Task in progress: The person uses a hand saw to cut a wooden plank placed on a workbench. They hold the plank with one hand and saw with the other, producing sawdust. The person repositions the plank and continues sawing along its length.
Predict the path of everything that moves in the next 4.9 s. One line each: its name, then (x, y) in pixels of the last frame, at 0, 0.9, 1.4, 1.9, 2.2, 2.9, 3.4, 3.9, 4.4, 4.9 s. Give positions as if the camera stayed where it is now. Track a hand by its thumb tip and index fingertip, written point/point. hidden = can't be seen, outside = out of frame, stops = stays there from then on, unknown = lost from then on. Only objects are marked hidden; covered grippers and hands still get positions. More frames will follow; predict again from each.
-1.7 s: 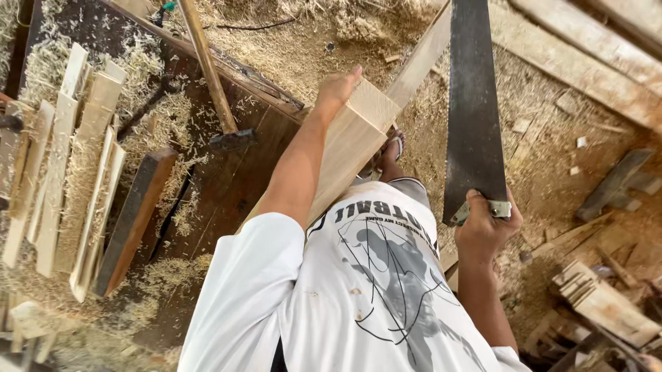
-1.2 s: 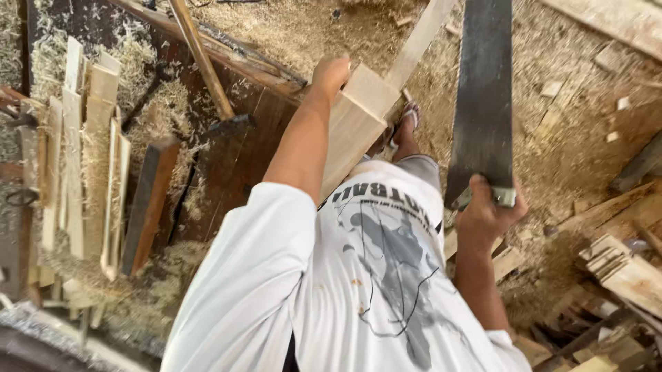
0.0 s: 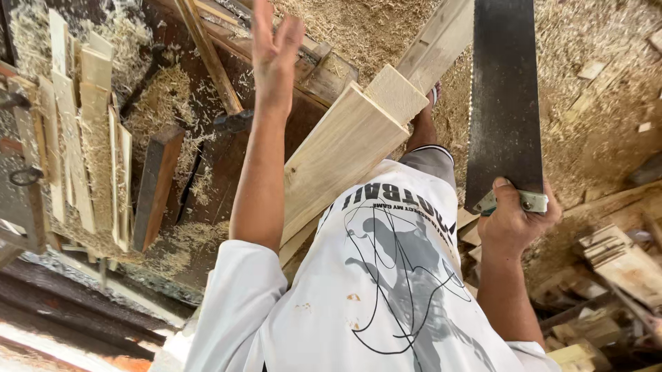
hand saw: (506, 103) (449, 65) (507, 2) (530, 17) (486, 24) (517, 24) (499, 90) (459, 149) (397, 142) (374, 136)
pale wooden plank with tenon ends: (333, 160) (333, 160) (333, 160) (309, 174) (328, 157) (319, 219) (324, 172) (316, 153) (306, 168) (310, 159)
left hand: (301, 28)/outside (343, 179)/(353, 177) (358, 137)/(383, 120) (368, 148)/(375, 131) (318, 189)/(326, 163) (301, 241)/(320, 234) (303, 200)/(293, 207) (283, 156)/(273, 165) (337, 95)/(335, 90) (337, 103)/(333, 91)
right hand: (501, 183)/(516, 180) (500, 135)/(526, 106) (589, 101)/(588, 91) (605, 118)/(656, 83) (582, 97)/(624, 52) (596, 79)/(643, 42) (539, 146)/(565, 139) (484, 216)/(494, 204) (439, 211)/(436, 187) (448, 238)/(435, 207)

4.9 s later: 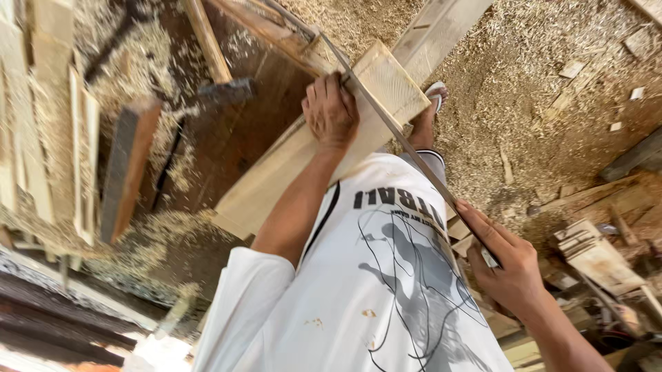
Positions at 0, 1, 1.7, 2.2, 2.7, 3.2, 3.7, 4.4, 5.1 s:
hand saw: (391, 124) (324, 49) (373, 106) (520, 107) (530, 144) (443, 144) (438, 163) (432, 162) (420, 152)
pale wooden plank with tenon ends: (310, 150) (295, 136) (298, 144) (317, 146) (327, 108) (343, 147) (341, 153) (326, 156) (318, 166)
left hand: (343, 86)/(338, 72) (347, 96)/(339, 75) (348, 98)/(339, 76) (349, 117)/(329, 81) (349, 89)/(331, 60) (376, 122)/(360, 78) (366, 123)/(358, 90) (353, 119)/(347, 82) (354, 125)/(348, 84)
right hand: (475, 243)/(465, 207) (370, 131)/(358, 85) (415, 149)/(404, 116) (517, 194)/(531, 171) (524, 223)/(552, 204) (490, 248)/(497, 226) (493, 251)/(496, 229) (487, 248)/(490, 226) (456, 211)/(454, 186)

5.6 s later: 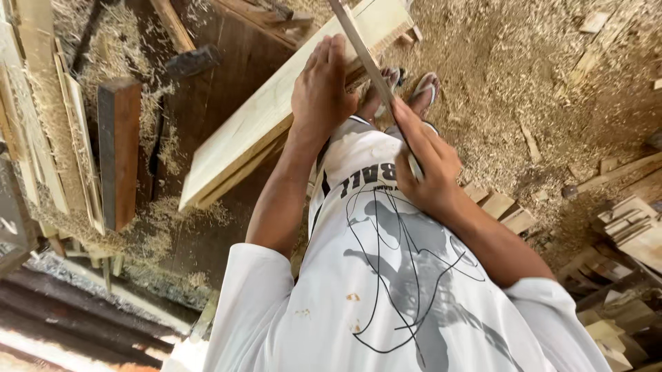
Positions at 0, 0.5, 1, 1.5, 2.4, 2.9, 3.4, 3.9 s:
hand saw: (364, 57) (527, 77) (493, 96) (530, 87) (451, 105) (430, 118) (430, 132) (414, 121)
pale wooden plank with tenon ends: (284, 105) (261, 110) (294, 87) (282, 90) (266, 96) (257, 98) (263, 103) (269, 108)
left hand: (347, 86)/(337, 36) (315, 83)/(311, 37) (323, 40)/(332, 10) (368, 93)/(336, 30) unknown
right hand: (409, 145)/(405, 112) (504, 157)/(544, 138) (488, 174)/(511, 152) (535, 144)/(543, 139) (471, 168)/(483, 143) (466, 186)/(471, 160) (466, 199)/(470, 173) (450, 195)/(450, 170)

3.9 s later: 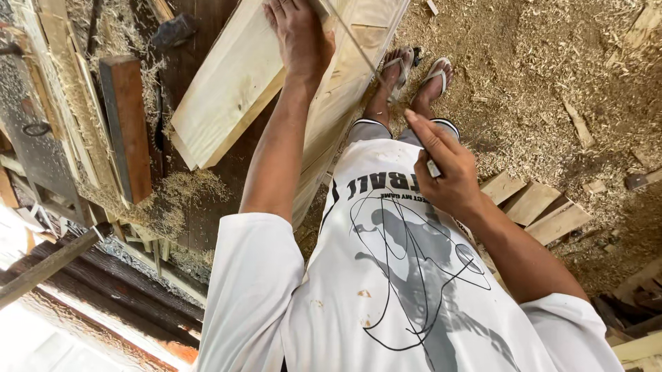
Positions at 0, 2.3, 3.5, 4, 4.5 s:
hand saw: (370, 64) (308, 5) outside outside outside
pale wooden plank with tenon ends: (248, 74) (236, 71) (248, 9) (238, 33) (266, 48)
left hand: (329, 29)/outside (317, 16)/outside outside/(256, 3) (256, 10)/(265, 17) (320, 18)/outside
right hand: (423, 152)/(412, 118) (356, 81)/(338, 31) (288, 58)/(269, 7) (279, 61)/(269, 21) (348, 80)/(334, 33)

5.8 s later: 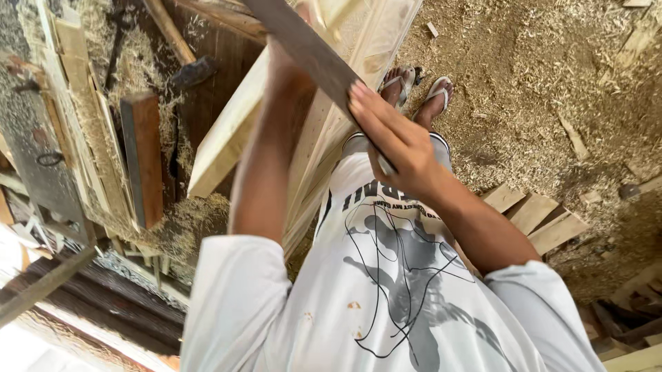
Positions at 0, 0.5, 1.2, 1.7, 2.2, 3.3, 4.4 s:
hand saw: (310, 57) (444, 57) (370, 80) outside outside (325, 19) (428, 40)
pale wooden plank with tenon ends: (253, 98) (275, 63) (295, 83) (298, 81) (289, 88) stops
left hand: (328, 44)/(308, 2) (309, 11)/outside (316, 7)/(315, 31) (313, 16)/(310, 43) (307, 23)/(310, 41) (304, 25)/(307, 50) (300, 12)/(302, 32)
right hand: (373, 135)/(354, 99) (459, 163)/(478, 136) (416, 196)/(409, 158) (350, 69)/(338, 10) (341, 78)/(330, 26) (360, 119)/(352, 67) (438, 139)/(455, 95)

